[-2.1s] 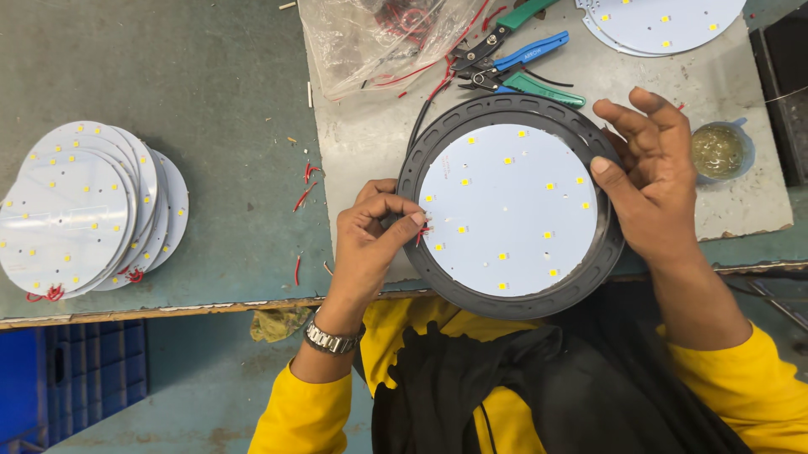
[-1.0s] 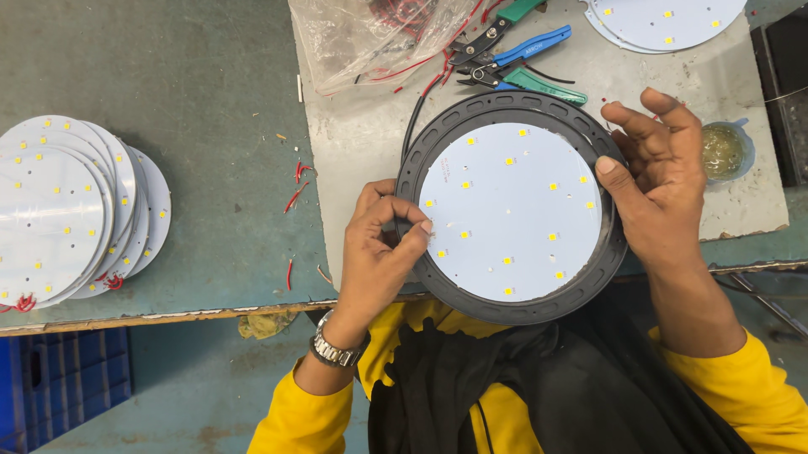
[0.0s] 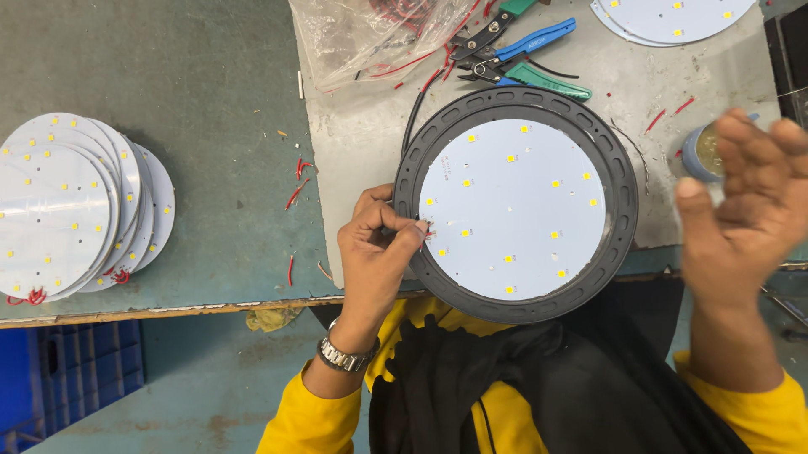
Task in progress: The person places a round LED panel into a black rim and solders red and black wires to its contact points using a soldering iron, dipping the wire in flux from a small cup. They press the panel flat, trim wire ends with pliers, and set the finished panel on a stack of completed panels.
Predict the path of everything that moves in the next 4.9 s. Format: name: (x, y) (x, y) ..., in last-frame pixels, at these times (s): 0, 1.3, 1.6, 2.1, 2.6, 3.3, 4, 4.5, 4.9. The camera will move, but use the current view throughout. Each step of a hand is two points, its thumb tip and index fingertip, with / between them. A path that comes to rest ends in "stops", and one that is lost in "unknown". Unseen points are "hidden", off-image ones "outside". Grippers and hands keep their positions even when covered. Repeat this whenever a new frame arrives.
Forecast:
small blue cup of flux: (704, 154) (704, 154) (704, 154) (704, 154) (704, 154) (578, 185) (454, 206) (450, 210) (449, 215)
short red and black wire leads: (427, 228) (434, 225) (436, 226) (435, 226) (397, 244) (416, 235) (436, 220) (439, 216) (437, 213)
left hand: (420, 228)/(416, 236) (427, 224)/(422, 230) (429, 225)/(425, 229) (430, 230)/(425, 230) (389, 245)/(382, 245) (407, 238)/(388, 210) (429, 220)/(416, 193) stops
right hand: (679, 183)/(756, 136) (445, 233)/(445, 212) (444, 230)/(441, 213) (483, 202)/(462, 191) (693, 193)/(783, 122) (565, 230)/(660, 119) (474, 237)/(460, 165) (472, 242)/(462, 176) (472, 248)/(461, 181)

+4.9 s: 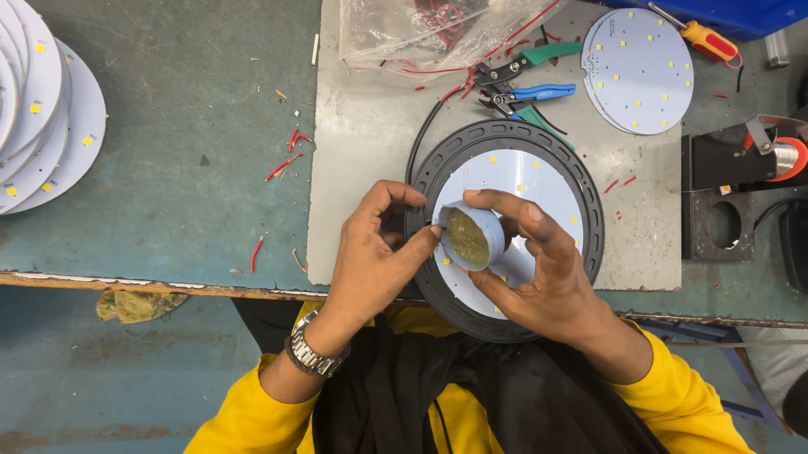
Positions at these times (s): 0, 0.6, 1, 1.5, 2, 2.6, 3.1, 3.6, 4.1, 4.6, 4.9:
small blue cup of flux: (471, 236) (470, 236) (468, 239) (472, 240) (518, 217) (683, 202) (649, 205) stops
short red and black wire leads: (441, 230) (438, 228) (440, 228) (438, 228) (437, 232) (433, 237) (409, 244) (361, 254) (362, 257) (328, 252) (310, 244)
left hand: (435, 231)/(422, 202) (432, 230)/(420, 203) (433, 230)/(421, 203) (433, 228)/(421, 203) (434, 231)/(419, 205) (428, 231)/(417, 208) (405, 239)/(392, 216) (356, 243)/(347, 218) (356, 247)/(346, 231) (328, 229)/(315, 225) (319, 215)/(305, 206)
right hand: (467, 269)/(524, 211) (464, 269)/(522, 208) (464, 270)/(521, 213) (468, 273)/(525, 213) (507, 252)/(598, 185) (646, 222)/(738, 209) (631, 234)/(743, 209) outside outside outside (787, 330)/(768, 328)

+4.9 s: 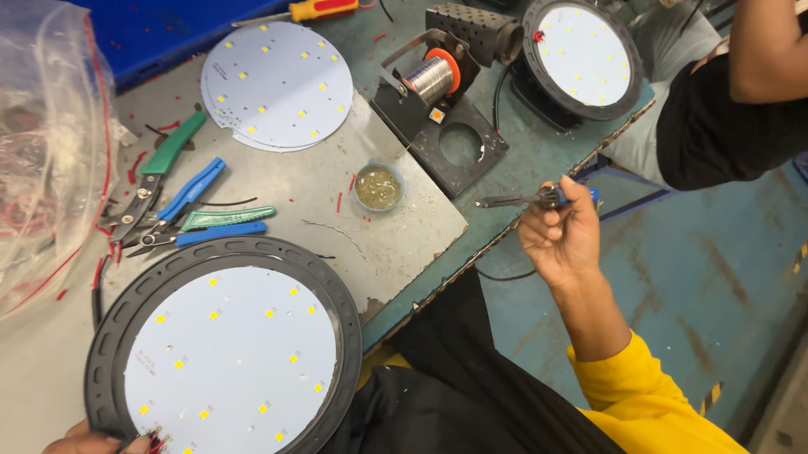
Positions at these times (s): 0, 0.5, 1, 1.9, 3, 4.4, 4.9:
blue-handled soldering iron: (555, 197) (547, 221) (534, 234) (516, 253) (495, 253) (333, 262) (326, 267)
short red and black wire leads: (155, 443) (161, 448) (157, 452) (167, 450) (172, 444) (200, 383) (201, 382)
left hand: (143, 408)/(116, 419) (146, 446)/(122, 453) (145, 443)/outside (152, 447)/outside (159, 441)/(135, 448) (195, 378)/(174, 391) (194, 379)/(175, 390)
right hand: (568, 180)/(552, 192) (548, 208)/(546, 207) (527, 224)/(528, 221) (511, 249)/(515, 238) (481, 248)/(485, 235) (327, 256)/(334, 247) (315, 266)/(324, 254)

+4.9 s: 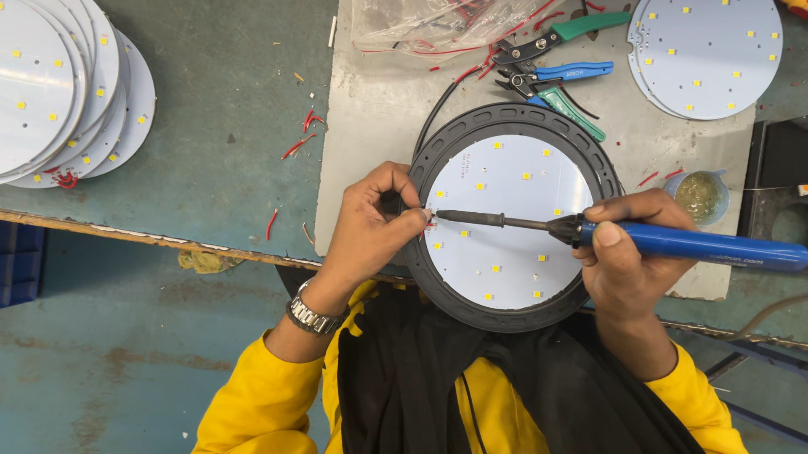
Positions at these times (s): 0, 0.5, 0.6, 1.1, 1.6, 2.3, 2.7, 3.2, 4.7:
blue-handled soldering iron: (614, 236) (608, 236) (605, 238) (620, 239) (618, 248) (599, 248) (611, 266) (618, 264) (583, 226)
left hand: (426, 214)/(413, 209) (426, 214)/(413, 208) (426, 213)/(414, 208) (424, 215)/(411, 210) (425, 217)/(412, 211) (423, 215)/(402, 210) (422, 216)/(399, 211) (420, 215)/(400, 212) (424, 234)/(411, 235)
right hand: (611, 227)/(603, 222) (600, 228)/(597, 225) (597, 230)/(597, 227) (616, 232)/(611, 226) (612, 239)/(608, 235) (584, 238)/(588, 232) (592, 259)/(598, 245) (607, 257)/(609, 248) (560, 257)/(565, 233)

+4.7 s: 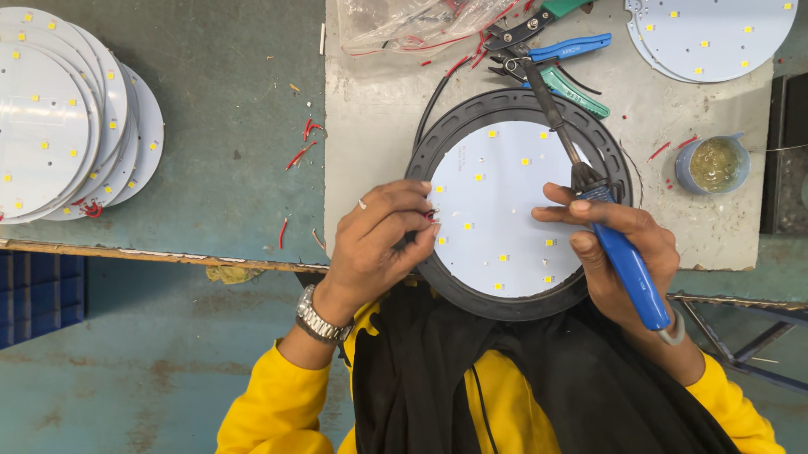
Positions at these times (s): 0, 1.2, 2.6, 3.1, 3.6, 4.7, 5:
small blue cup of flux: (712, 165) (712, 165) (691, 181) (507, 215) (463, 211) (532, 174) (485, 204)
blue-handled soldering iron: (596, 202) (624, 201) (807, 160) (594, 169) (546, 161) (574, 158) (581, 157)
short red and black wire leads: (431, 216) (425, 223) (392, 228) (426, 215) (430, 215) (415, 220) (409, 222)
left hand: (435, 226)/(422, 228) (422, 239)/(413, 239) (378, 231)/(377, 230) (413, 228)/(414, 217) (418, 225)/(424, 206) (495, 238)/(481, 163) (395, 248)/(382, 195)
right hand: (575, 235)/(578, 211) (597, 233)/(606, 205) (633, 214)/(770, 167) (504, 253)/(573, 200) (470, 246)/(522, 190) (532, 209)/(524, 129) (501, 244)/(546, 180)

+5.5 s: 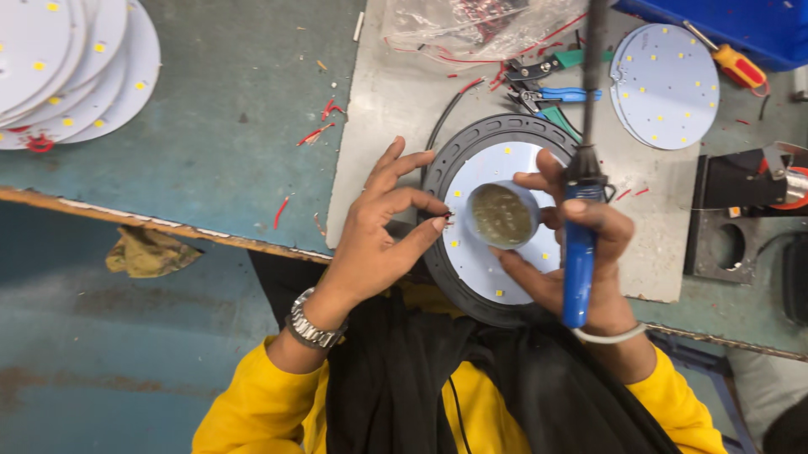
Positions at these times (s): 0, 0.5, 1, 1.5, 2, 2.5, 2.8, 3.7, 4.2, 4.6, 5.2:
small blue cup of flux: (502, 214) (480, 222) (479, 218) (478, 214) (484, 217) (615, 212) (681, 230) (675, 229) (651, 228) stops
blue-handled soldering iron: (585, 195) (548, 215) (546, 224) (540, 226) (546, 227) (711, 221) (757, 256) (736, 266) (724, 253) (735, 262) (657, 291)
left hand: (439, 227)/(441, 215) (437, 229)/(433, 213) (446, 227)/(434, 205) (447, 226)/(434, 197) (446, 225)/(436, 198) (443, 227)/(435, 220) (440, 235)/(438, 229) (436, 235)/(424, 238) stops
right hand: (494, 252)/(566, 213) (476, 259)/(531, 230) (471, 251)/(524, 235) (472, 250)/(511, 236) (478, 250)/(522, 237) (576, 242)/(687, 233) (637, 252)/(753, 255) (635, 251)/(745, 254) (621, 251)/(718, 249) (644, 250)/(741, 252) (690, 302)/(686, 270)

